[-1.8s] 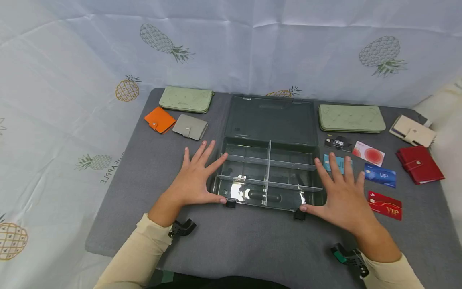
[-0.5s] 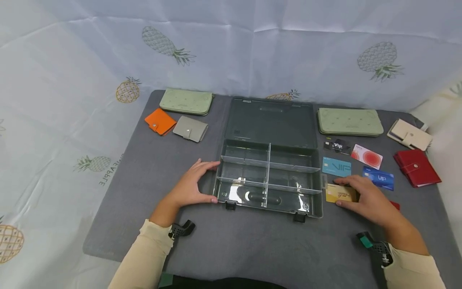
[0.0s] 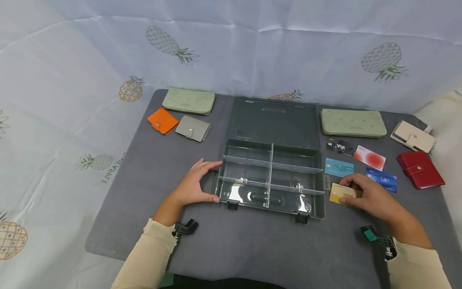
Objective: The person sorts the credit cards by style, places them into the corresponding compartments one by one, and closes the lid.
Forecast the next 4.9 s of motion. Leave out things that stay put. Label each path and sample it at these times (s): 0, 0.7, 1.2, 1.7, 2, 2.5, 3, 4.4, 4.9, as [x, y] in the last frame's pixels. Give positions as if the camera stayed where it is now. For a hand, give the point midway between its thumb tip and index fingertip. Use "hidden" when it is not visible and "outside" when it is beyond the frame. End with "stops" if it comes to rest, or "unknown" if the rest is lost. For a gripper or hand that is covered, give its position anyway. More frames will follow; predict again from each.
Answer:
gold card: [344, 194] [349, 193] [346, 173] [312, 156] [293, 148] [260, 144] [244, 153] [241, 156] [241, 156]
right hand: [343, 194] [352, 186] [348, 167] [314, 148] [293, 140] [259, 135] [241, 146] [247, 153] [287, 172]

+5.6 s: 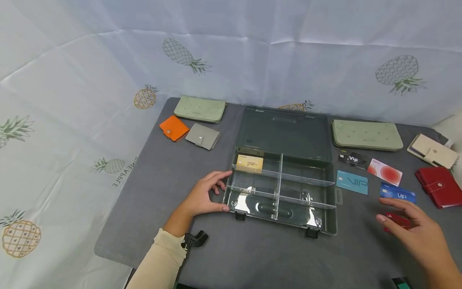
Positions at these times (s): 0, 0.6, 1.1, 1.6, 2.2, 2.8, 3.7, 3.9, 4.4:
red VIP card: [398, 222] [404, 227] [406, 230] [410, 231] [398, 213] [353, 182] [316, 167] [309, 169] [304, 171]
right hand: [383, 208] [416, 226] [421, 234] [433, 229] [417, 211] [369, 178] [326, 163] [318, 166] [314, 168]

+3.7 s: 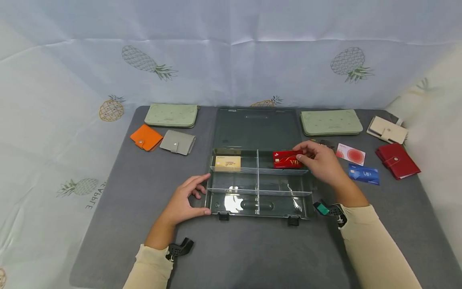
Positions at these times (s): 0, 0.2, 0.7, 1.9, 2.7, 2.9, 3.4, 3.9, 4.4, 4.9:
red VIP card: [288, 159] [282, 161] [279, 164] stops
light blue VIP card: [325, 168] [325, 168] [325, 168] [325, 168] [326, 169] [327, 169] [328, 168] [327, 163] [293, 165] [252, 174]
right hand: [298, 154] [291, 157] [288, 160] [329, 160] [332, 171] [332, 171] [336, 166] [338, 159] [301, 161] [259, 170]

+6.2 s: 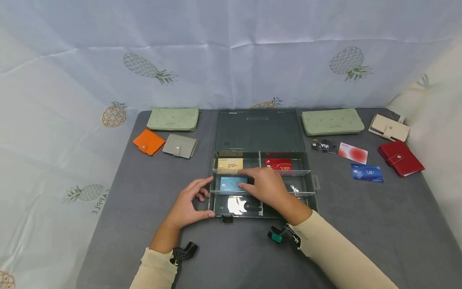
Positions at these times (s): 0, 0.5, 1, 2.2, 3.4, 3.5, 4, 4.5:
dark blue VIP card: [367, 173] [367, 173] [367, 173] [367, 173] [358, 180] [356, 179] [334, 176] [304, 177]
right hand: [238, 181] [258, 176] [316, 161] [374, 174] [369, 176] [366, 175] [344, 171] [314, 172]

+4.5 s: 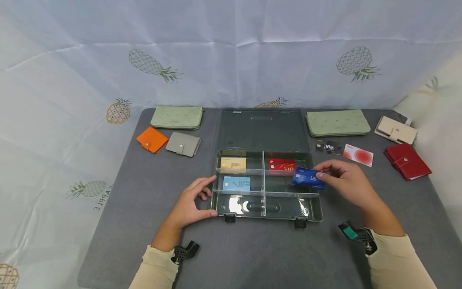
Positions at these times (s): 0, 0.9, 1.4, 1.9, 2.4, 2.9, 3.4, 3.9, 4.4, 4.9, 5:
dark blue VIP card: [309, 178] [288, 187] stops
white and pink card: [358, 155] [358, 155] [358, 155] [358, 155] [358, 155] [358, 155] [358, 156] [361, 163] [330, 167] [273, 187] [264, 190]
right hand: [318, 173] [294, 183] [292, 182] [306, 178] [341, 163] [366, 154] [366, 155] [370, 157] [339, 162] [279, 183] [269, 186]

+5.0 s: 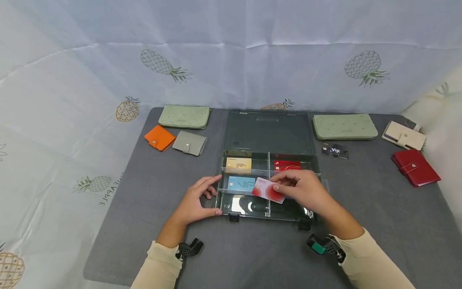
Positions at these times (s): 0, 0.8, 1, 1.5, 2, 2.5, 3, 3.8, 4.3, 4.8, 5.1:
white and pink card: [269, 190] [235, 206] stops
black VIP card: [335, 151] [335, 151] [335, 151] [335, 151] [335, 151] [335, 151] [335, 151] [336, 159] [328, 169] [308, 196] [306, 205]
right hand: [275, 187] [236, 203] [235, 203] [237, 202] [275, 181] [340, 153] [346, 149] [345, 156] [338, 166] [318, 190] [315, 201]

